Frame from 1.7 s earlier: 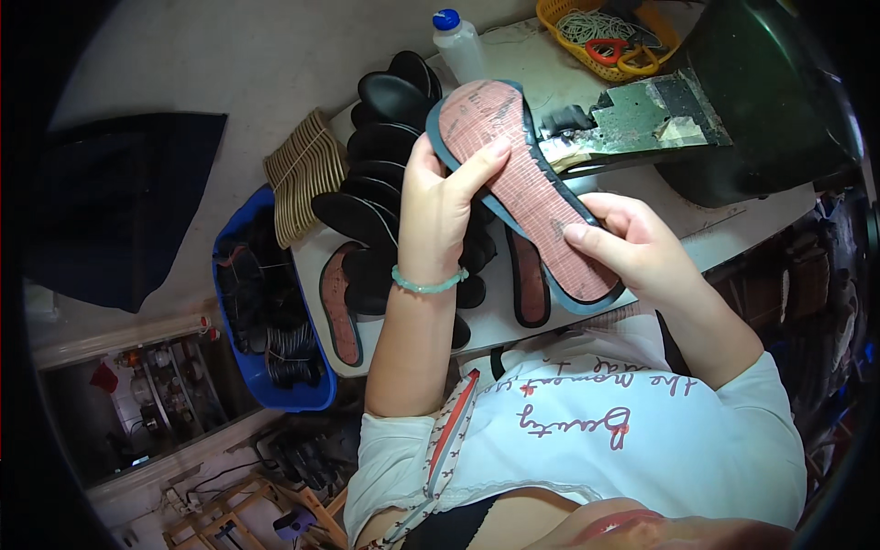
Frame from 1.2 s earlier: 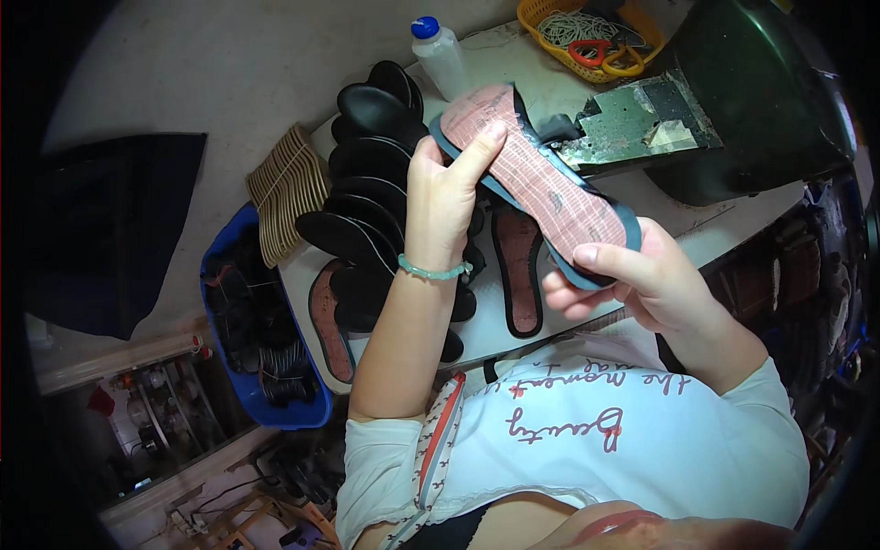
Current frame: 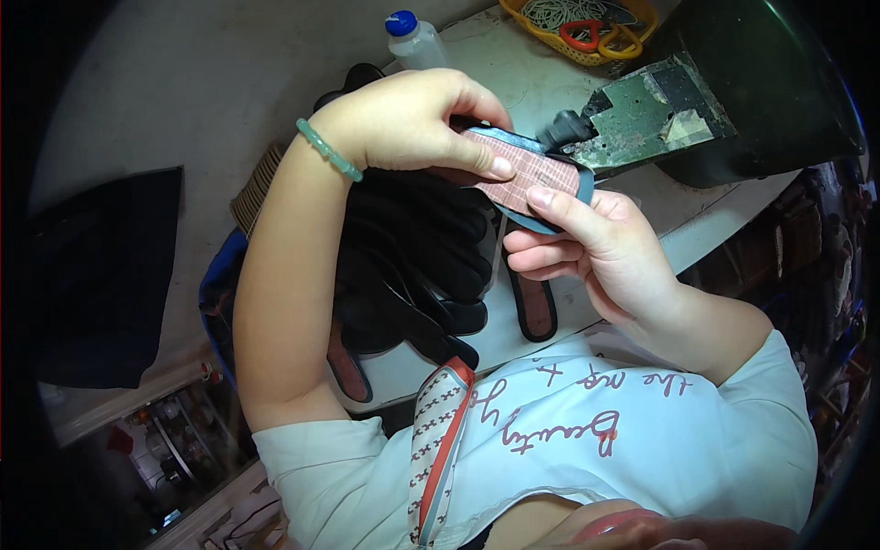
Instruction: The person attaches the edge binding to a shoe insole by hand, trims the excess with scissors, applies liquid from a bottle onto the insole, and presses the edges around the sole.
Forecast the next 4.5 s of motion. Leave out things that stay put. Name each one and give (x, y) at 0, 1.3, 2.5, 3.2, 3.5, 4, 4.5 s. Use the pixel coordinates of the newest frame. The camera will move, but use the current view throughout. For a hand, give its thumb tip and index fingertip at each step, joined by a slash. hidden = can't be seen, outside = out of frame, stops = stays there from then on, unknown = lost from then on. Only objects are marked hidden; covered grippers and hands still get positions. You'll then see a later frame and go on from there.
pink and black insole with edge binding: (488, 168) (551, 268) (534, 206) (499, 174) (469, 160) (463, 173) (453, 201)
left hand: (505, 173)/(497, 148) (543, 182)/(528, 225) (478, 115)/(478, 150) (469, 102)/(457, 115) (439, 105)/(411, 111) (499, 161)/(486, 135) (503, 175)/(481, 162)
right hand: (542, 191)/(514, 203) (566, 218)/(555, 240) (580, 257)/(560, 247) (544, 219)/(528, 230) (553, 209)/(531, 220) (555, 175)/(524, 194) (529, 193)/(495, 212)

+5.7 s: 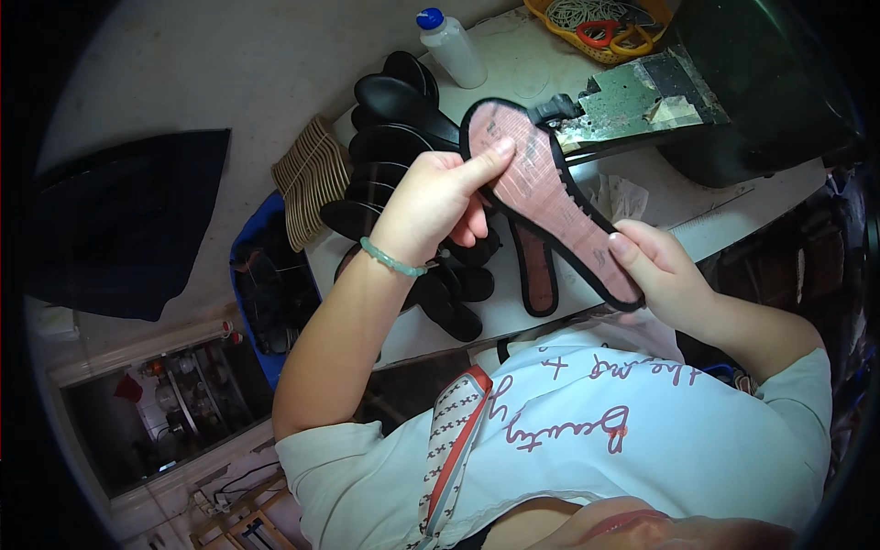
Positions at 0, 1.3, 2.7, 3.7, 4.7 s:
pink and black insole with edge binding: (546, 199) (468, 326) (436, 288) (394, 263) (394, 263)
pink and black insole with edge binding: (533, 253) (533, 253) (533, 253) (524, 283) (526, 316)
left hand: (505, 143)/(493, 198) (435, 325)/(437, 308) (455, 303)/(397, 270) (508, 276)/(495, 257) (468, 300)/(511, 316)
right hand: (613, 240)/(611, 270) (507, 289)/(497, 275) (497, 319)/(471, 258) (543, 337)/(552, 334) (541, 389)/(538, 389)

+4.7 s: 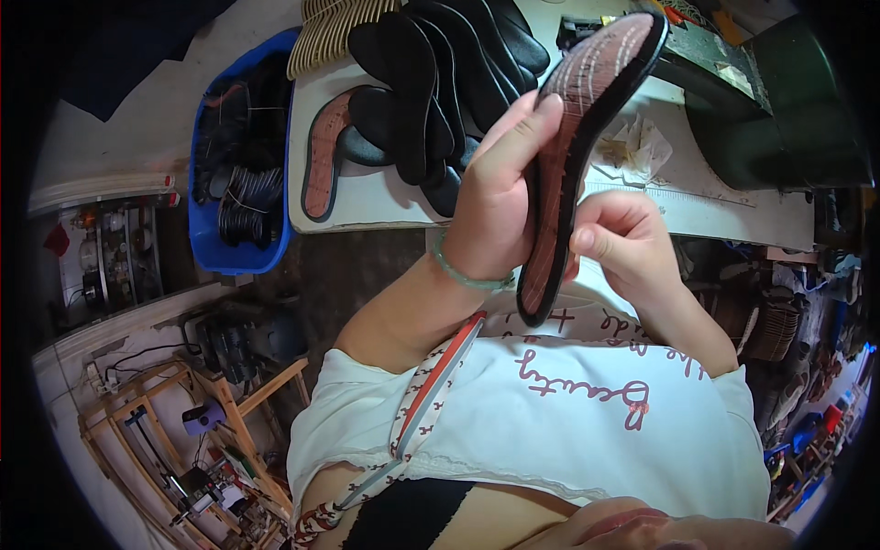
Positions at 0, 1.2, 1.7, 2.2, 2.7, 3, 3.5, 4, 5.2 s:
pink and black insole with edge binding: (571, 158) (591, 159) (591, 121) (610, 96) (597, 129) (577, 140) (588, 140) (567, 155) (563, 149)
left hand: (538, 92)/(577, 130) (537, 100)/(602, 121) (489, 111)/(638, 105) (617, 179)/(583, 83) (560, 260)/(611, 98) (536, 273)/(612, 136) (534, 309)/(599, 119) (567, 316)/(570, 91) (576, 251)/(566, 98)
right hand: (577, 237)/(564, 245) (573, 241)/(600, 250) (601, 207)/(603, 188) (610, 203)/(617, 44) (594, 232)/(624, 66) (589, 261)/(634, 164) (589, 260)/(615, 220) (592, 251)/(619, 230) (589, 225)/(610, 207)

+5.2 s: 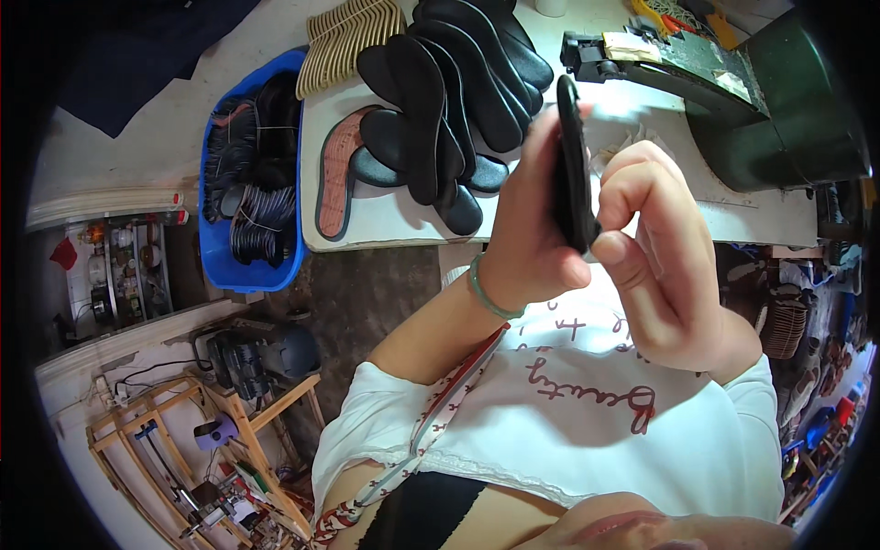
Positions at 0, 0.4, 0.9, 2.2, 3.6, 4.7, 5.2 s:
pink and black insole with edge binding: (573, 172) (612, 149) (586, 155) (585, 197) (617, 178) (609, 197) (625, 193)
left hand: (588, 267)/(572, 118) (603, 229)/(598, 123) (545, 220)/(557, 156) (463, 189)/(518, 196) (572, 197)/(571, 190) (537, 184)/(554, 213) (581, 212)/(574, 178)
right hand: (599, 242)/(617, 224) (612, 203)/(629, 188) (593, 223)/(607, 196) (653, 185)/(589, 162) (683, 193)/(624, 153) (677, 206)/(619, 165) (681, 234)/(650, 180)

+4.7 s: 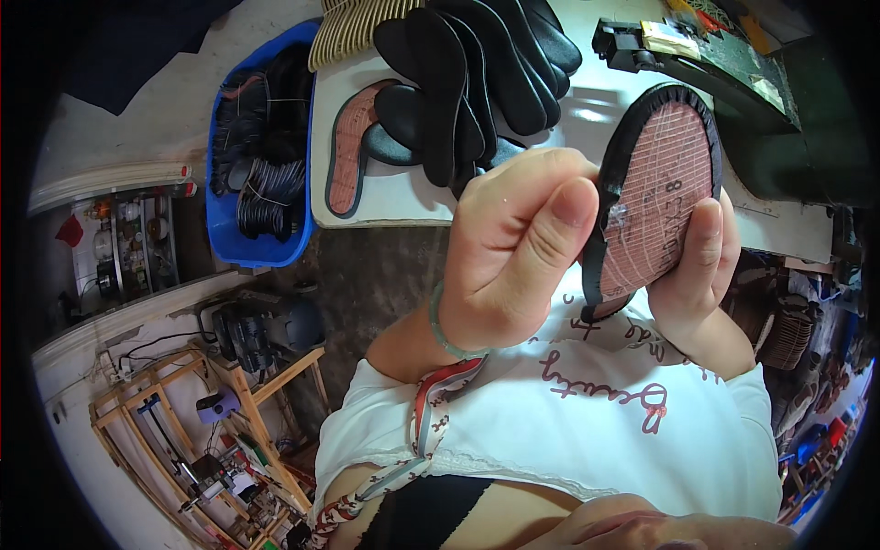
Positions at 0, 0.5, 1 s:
left hand: (580, 185)/(591, 214) (626, 221)/(617, 179) (585, 200)/(578, 176)
right hand: (717, 221)/(660, 167) (716, 249)/(690, 187) (702, 230)/(685, 173)

